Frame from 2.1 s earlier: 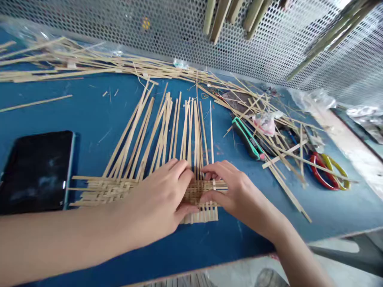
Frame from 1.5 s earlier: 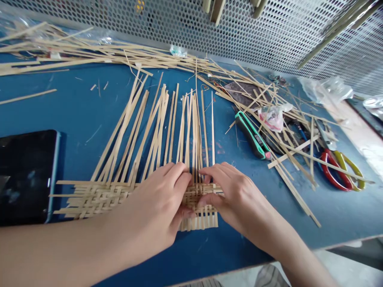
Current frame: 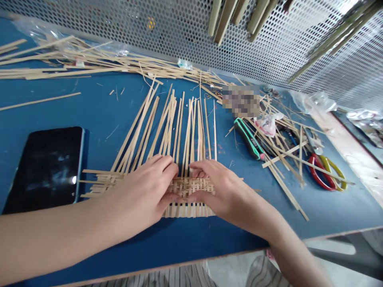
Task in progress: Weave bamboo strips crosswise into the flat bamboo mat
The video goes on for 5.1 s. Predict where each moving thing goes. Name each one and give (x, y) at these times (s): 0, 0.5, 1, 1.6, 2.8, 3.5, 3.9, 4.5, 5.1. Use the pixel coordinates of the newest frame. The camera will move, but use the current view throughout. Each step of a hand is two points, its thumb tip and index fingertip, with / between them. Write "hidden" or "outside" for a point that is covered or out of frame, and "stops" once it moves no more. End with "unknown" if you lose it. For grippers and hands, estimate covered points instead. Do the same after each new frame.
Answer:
woven bamboo mat: (174, 185) (168, 189) (142, 196) (140, 200) (134, 197) (159, 190) stops
left hand: (179, 187)/(174, 188) (175, 265)/(184, 190) (112, 231)/(103, 174) (94, 217)/(89, 177) (71, 216)/(80, 183) (99, 173)/(109, 167) (107, 167)/(117, 150) (113, 167)/(114, 160) (112, 164)/(116, 156)
right hand: (194, 189)/(189, 171) (190, 211)/(190, 179) (152, 224)/(157, 182) (95, 226)/(131, 181) (105, 234)/(116, 193) (271, 188)/(269, 178) (267, 188)/(263, 179) (264, 188)/(261, 181) (265, 187)/(261, 182)

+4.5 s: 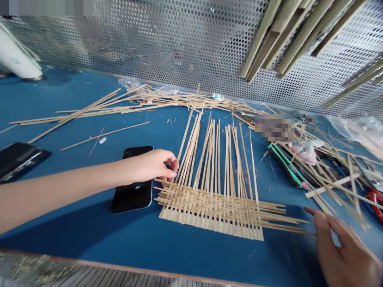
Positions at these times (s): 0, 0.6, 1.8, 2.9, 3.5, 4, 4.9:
left hand: (178, 177)/(175, 172) (178, 175)/(176, 169) (173, 201)/(187, 185) (194, 204)/(199, 188) (194, 206)/(198, 188) (196, 210)/(199, 189) (191, 220)/(201, 191)
right hand: (314, 218)/(308, 210) (315, 217)/(308, 211) (298, 222)/(295, 215) (214, 178)/(193, 175) (219, 179)/(202, 181) (230, 177)/(207, 184) (228, 178)/(207, 182)

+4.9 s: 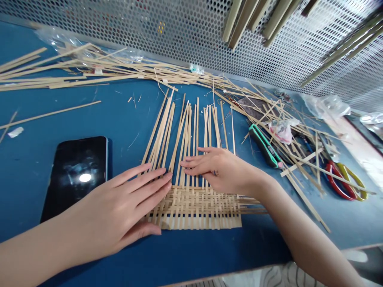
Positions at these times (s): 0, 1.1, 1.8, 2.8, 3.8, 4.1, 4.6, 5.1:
woven bamboo mat: (193, 197) (170, 203) (179, 202) (178, 204) (182, 202) (183, 201) (175, 201) (176, 207)
left hand: (161, 226)/(173, 189) (138, 164)/(140, 176) (124, 182)/(117, 191) (126, 166)/(132, 163) (131, 188)/(147, 166) (126, 170)/(134, 150) (142, 236)/(129, 185) (154, 256)/(124, 197)
right hand: (206, 170)/(181, 177) (141, 184)/(142, 188) (250, 186)/(254, 189) (251, 188)/(256, 194) (250, 187)/(255, 193) (265, 181)/(260, 184) (193, 219)/(197, 183) (191, 223)/(199, 184)

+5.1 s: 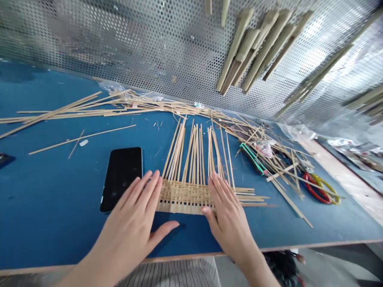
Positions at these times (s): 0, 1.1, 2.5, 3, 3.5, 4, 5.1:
left hand: (179, 222)/(166, 176) (191, 214)/(185, 185) (186, 210)/(176, 189) (185, 219)/(178, 186) (195, 240)/(197, 189) (203, 248)/(199, 200) (178, 231)/(171, 193)
right hand: (203, 204)/(207, 178) (187, 207)/(194, 185) (178, 218)/(180, 184) (185, 218)/(189, 175) (220, 195)/(215, 179) (206, 208)/(206, 191) (206, 207)/(207, 189)

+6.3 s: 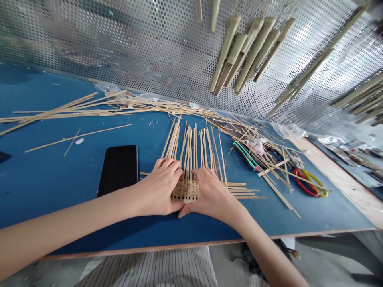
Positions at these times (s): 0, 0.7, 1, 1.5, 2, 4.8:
woven bamboo mat: (188, 187) (189, 187) (188, 187) (188, 188) (190, 186) (182, 183)
left hand: (184, 203)/(179, 184) (173, 173)/(179, 179) (173, 176)/(177, 181) (176, 174)/(181, 180) (185, 226)/(186, 187) (80, 132)/(80, 136)

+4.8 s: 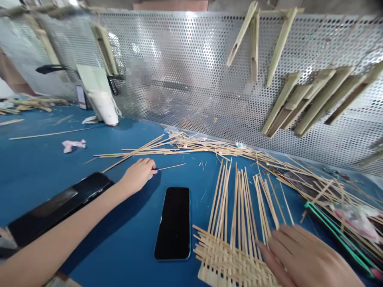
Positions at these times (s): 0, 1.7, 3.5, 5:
long flat bamboo strip: hidden hidden (158, 135) (272, 163)

